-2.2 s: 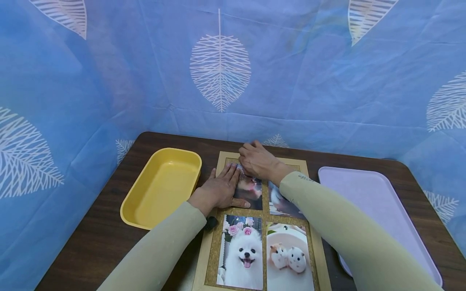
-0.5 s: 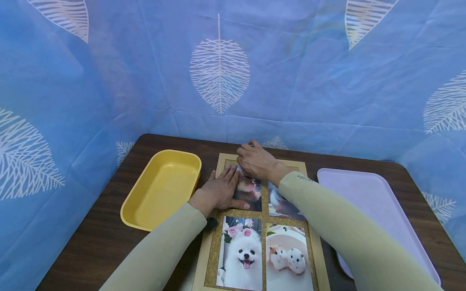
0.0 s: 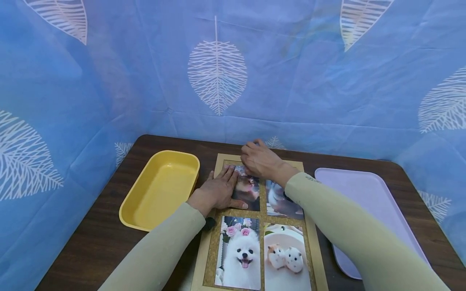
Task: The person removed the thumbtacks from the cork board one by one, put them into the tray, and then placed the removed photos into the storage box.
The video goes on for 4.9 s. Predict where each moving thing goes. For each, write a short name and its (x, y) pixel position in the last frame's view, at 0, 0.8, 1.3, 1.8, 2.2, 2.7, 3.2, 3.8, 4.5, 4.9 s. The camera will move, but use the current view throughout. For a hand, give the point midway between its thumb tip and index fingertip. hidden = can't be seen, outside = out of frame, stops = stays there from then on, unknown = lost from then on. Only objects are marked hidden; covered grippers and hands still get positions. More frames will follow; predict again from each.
right hand: (251, 164) (299, 172) (340, 191) (345, 198) (337, 191) (315, 181) (287, 177) (270, 163) (260, 169) (258, 170)

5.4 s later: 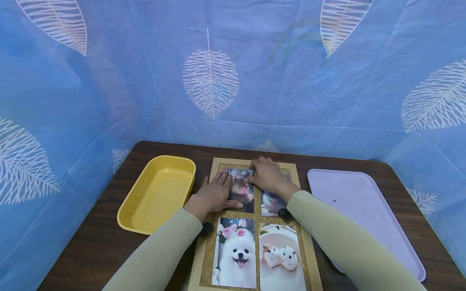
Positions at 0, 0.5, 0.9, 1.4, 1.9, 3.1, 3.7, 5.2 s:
dark photo of a brown animal: (239, 190) (239, 190) (239, 188) (239, 187) (242, 182) (235, 181) (224, 190) (192, 181)
right hand: (252, 174) (252, 174) (251, 168) (249, 168) (253, 161) (250, 157) (236, 165) (207, 157)

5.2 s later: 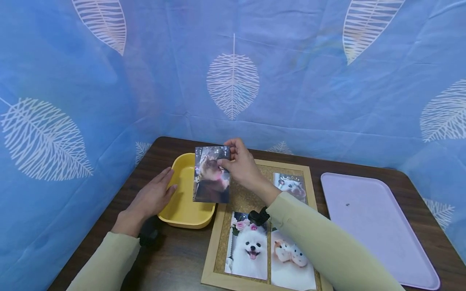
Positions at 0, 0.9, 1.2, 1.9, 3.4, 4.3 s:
dark photo of a brown animal: (212, 175) (198, 180) (199, 186) (193, 189) (191, 201) (192, 202)
left hand: (179, 178) (180, 178) (183, 180) (185, 187) (183, 197) unknown
right hand: (227, 153) (212, 160) (211, 164) (206, 168) (206, 179) (240, 163)

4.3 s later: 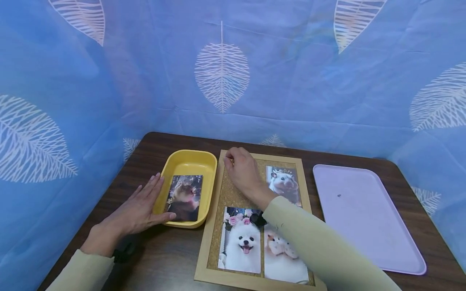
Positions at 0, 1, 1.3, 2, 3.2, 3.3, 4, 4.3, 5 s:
right hand: (232, 158) (297, 158) (303, 160) (305, 162) (293, 161) (292, 163) (288, 168) stops

